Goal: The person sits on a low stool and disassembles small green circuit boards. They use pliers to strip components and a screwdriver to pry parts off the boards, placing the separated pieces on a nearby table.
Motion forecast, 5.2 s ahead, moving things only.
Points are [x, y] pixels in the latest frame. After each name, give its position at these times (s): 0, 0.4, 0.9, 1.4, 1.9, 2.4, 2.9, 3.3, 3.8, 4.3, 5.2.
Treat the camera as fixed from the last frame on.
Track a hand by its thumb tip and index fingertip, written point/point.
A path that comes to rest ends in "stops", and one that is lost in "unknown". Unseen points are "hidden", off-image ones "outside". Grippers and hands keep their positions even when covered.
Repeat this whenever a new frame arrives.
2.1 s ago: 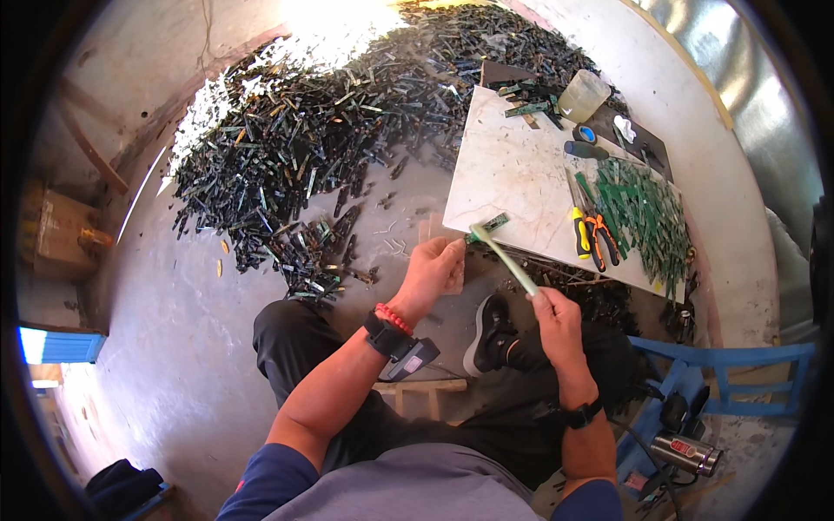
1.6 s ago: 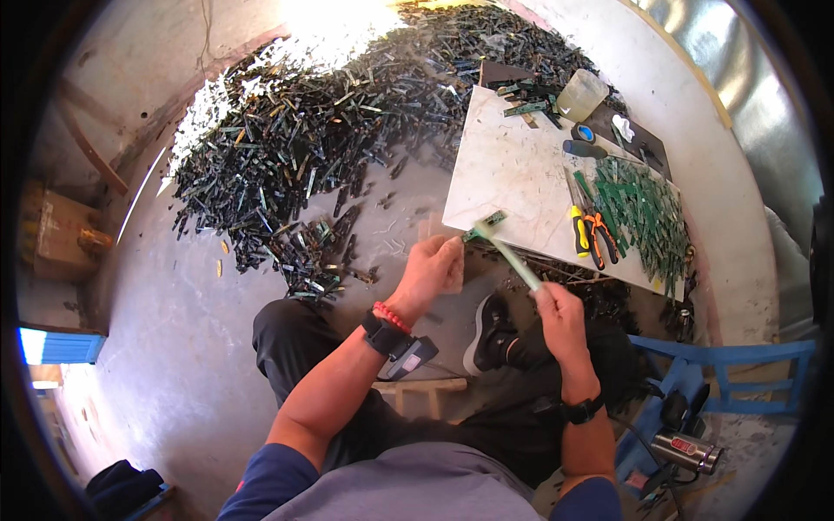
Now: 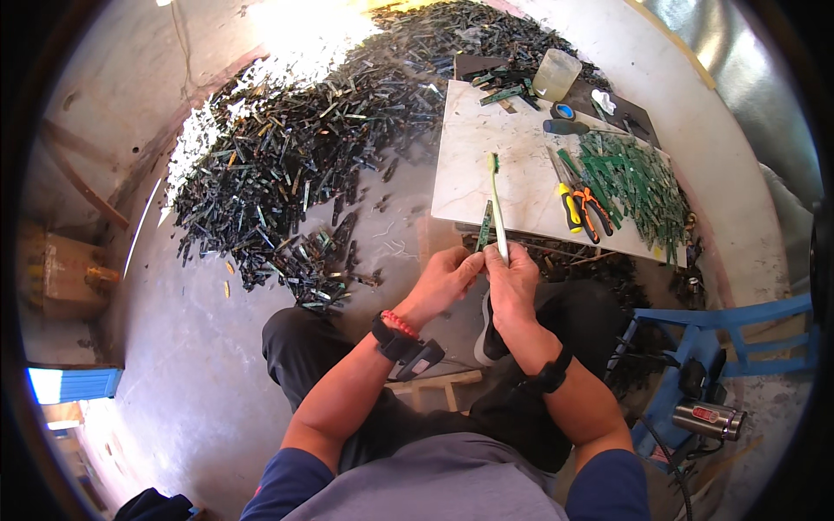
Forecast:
pale green toothbrush: [499, 214] [520, 216] [519, 215] [497, 229] [499, 228] [522, 221] [503, 240] [554, 205] [602, 83] [568, 69] [568, 69]
narrow green circuit board: [485, 228] [479, 216] [469, 210] [464, 212] [460, 211] [465, 209] [474, 213] [474, 213] [482, 224] [484, 225] [516, 276]
left hand: [483, 253]/[480, 275] [466, 237]/[469, 262] [453, 230]/[456, 255] [450, 227]/[453, 251] [436, 217]/[451, 242] [442, 220]/[449, 237] [454, 229]/[453, 242] [455, 230]/[455, 244] [459, 241]/[455, 259] [455, 241]/[455, 259] [488, 285]/[481, 303]
right hand: [490, 246]/[487, 250] [517, 248]/[509, 259] [531, 250]/[522, 257] [524, 256]/[515, 273] [523, 258]/[515, 277] [543, 251]/[532, 266] [541, 259]/[531, 274] [568, 240]/[555, 248] [619, 100]/[611, 107] [591, 123]/[585, 130] [555, 255]/[545, 259]

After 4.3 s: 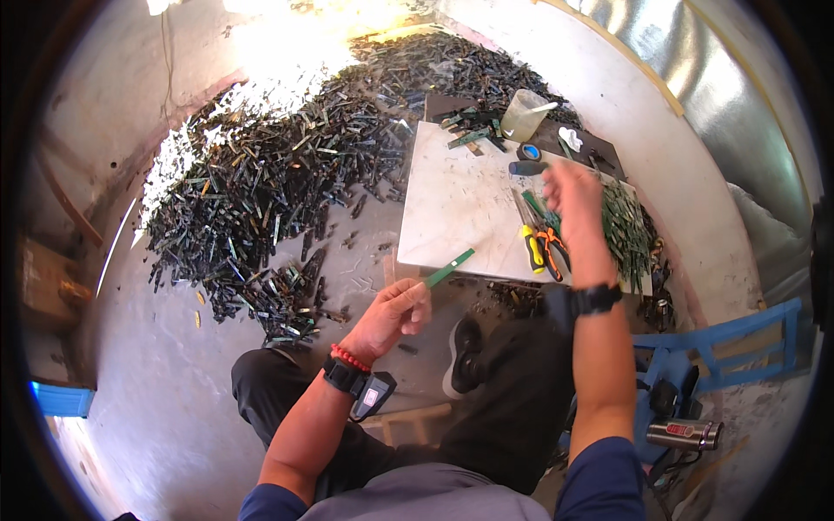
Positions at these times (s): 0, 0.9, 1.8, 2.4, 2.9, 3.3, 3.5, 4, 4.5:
narrow green circuit board: [448, 268] [480, 316] hidden hidden hidden hidden hidden hidden hidden
left hand: [420, 284]/[420, 301] [453, 326]/[446, 342] [419, 332]/[412, 344] [394, 354]/[403, 348] [402, 356]/[403, 364] [399, 357]/[401, 342] [401, 358]/[406, 342] [402, 359]/[407, 340] [399, 353]/[403, 336]
right hand: [556, 165]/[549, 171] [518, 295]/[508, 299] [563, 333]/[551, 332] [603, 479]/[597, 479] [657, 468]/[652, 478] [656, 452]/[655, 467] [655, 450]/[654, 463] [650, 466]/[642, 470] [649, 461]/[640, 466]

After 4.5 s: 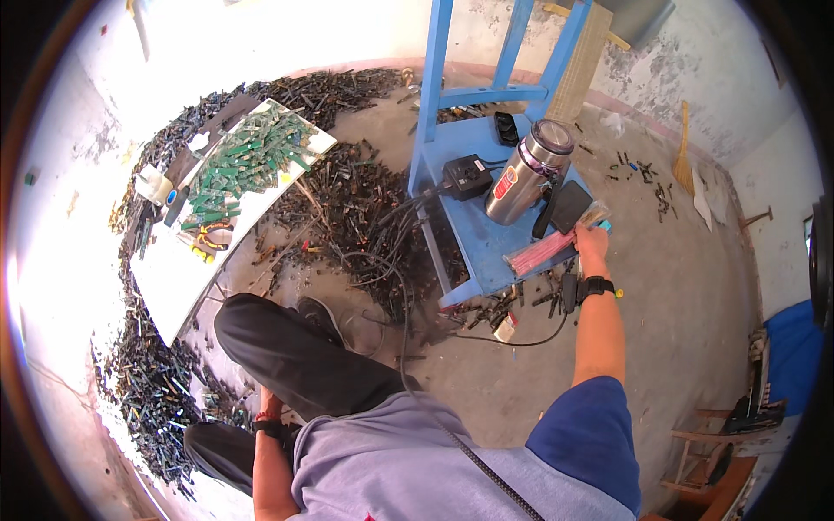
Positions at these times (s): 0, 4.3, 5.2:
right hand: [578, 223]/[577, 235] [626, 218]/[620, 220] [622, 216]/[619, 217]

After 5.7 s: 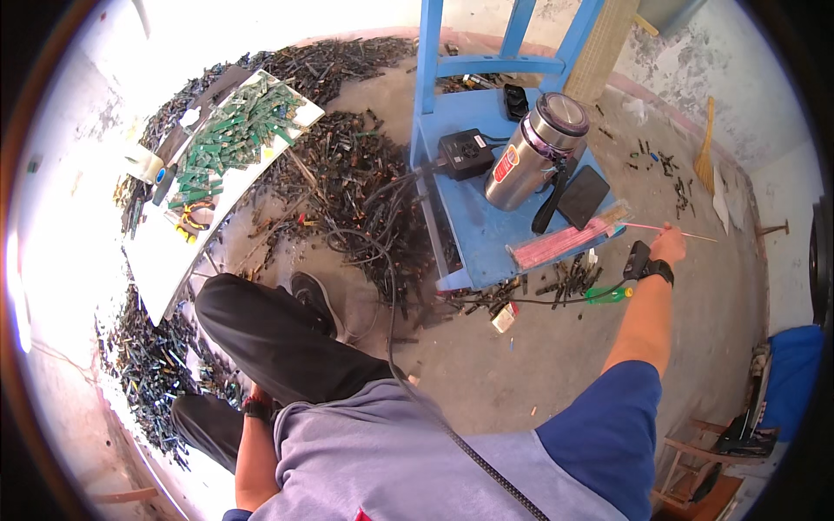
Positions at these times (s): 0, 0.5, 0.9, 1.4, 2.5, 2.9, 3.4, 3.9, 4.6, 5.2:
pink incense stick: [665, 229] [610, 230] [327, 325] [397, 286] [297, 241] [260, 258] [257, 260] [247, 274] [199, 340] [216, 345]
turquoise lighter: [616, 228] [616, 228] [616, 228] [616, 228] [616, 228] [617, 224] [618, 221] [535, 312] [214, 328] [220, 291]
right hand: [670, 226]/[666, 223] [607, 217]/[606, 211] [345, 332]/[355, 331] [351, 331]/[348, 325] [617, 237]/[619, 236] [609, 224]/[609, 233] [607, 222]/[610, 230] [538, 315]/[537, 318] [211, 328]/[208, 324] [205, 273]/[224, 298]

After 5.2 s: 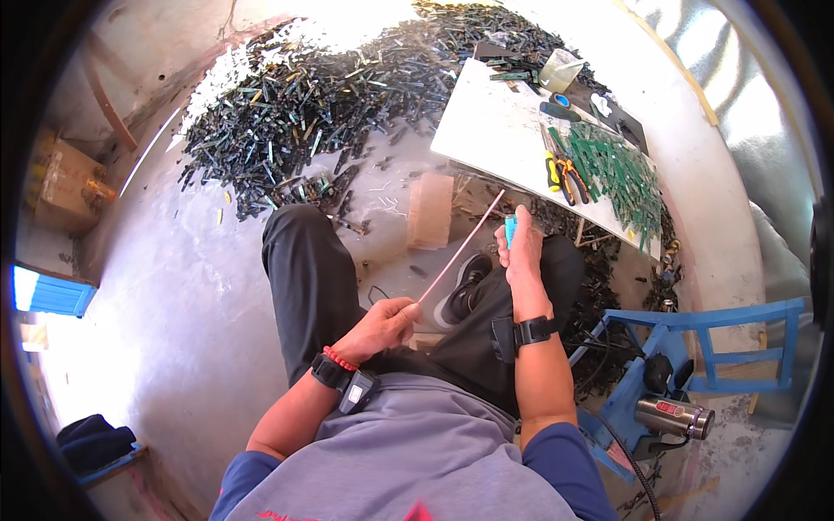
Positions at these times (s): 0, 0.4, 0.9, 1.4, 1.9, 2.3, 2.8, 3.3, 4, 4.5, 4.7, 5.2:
pink incense stick: [460, 249] [460, 254] [463, 261] stops

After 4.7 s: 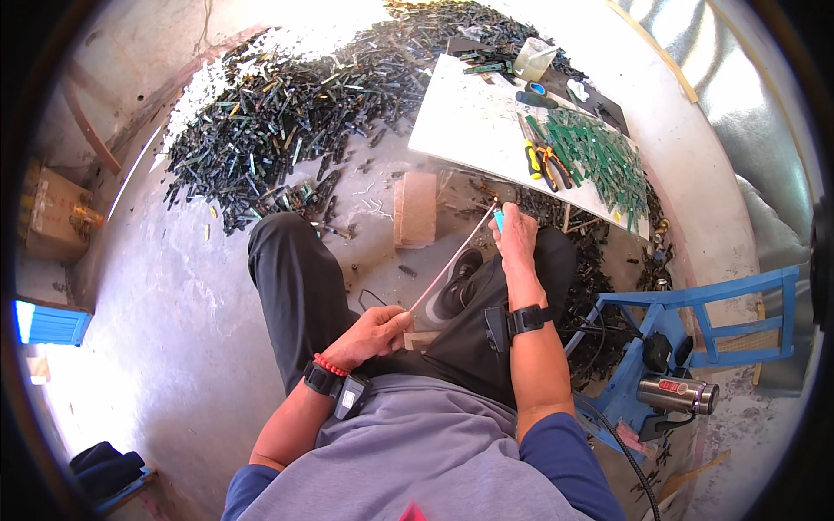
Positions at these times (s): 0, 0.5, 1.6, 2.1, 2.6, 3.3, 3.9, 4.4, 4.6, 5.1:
pink incense stick: [452, 258] [453, 259] [452, 259] [452, 260] [451, 259] [451, 259] [458, 261] [465, 257] [459, 250] [440, 232]
turquoise lighter: [499, 220] [499, 221] [498, 222] [498, 222] [498, 221] [500, 220] [533, 310] [531, 435] [582, 463] [624, 419]
right hand: [508, 202]/[496, 222] [508, 202]/[496, 223] [507, 208]/[492, 222] [508, 204]/[494, 224] [507, 208]/[493, 226] [510, 199]/[493, 226] [531, 302]/[526, 308] [535, 430]/[529, 436] [586, 458]/[583, 460] [639, 423]/[635, 425]

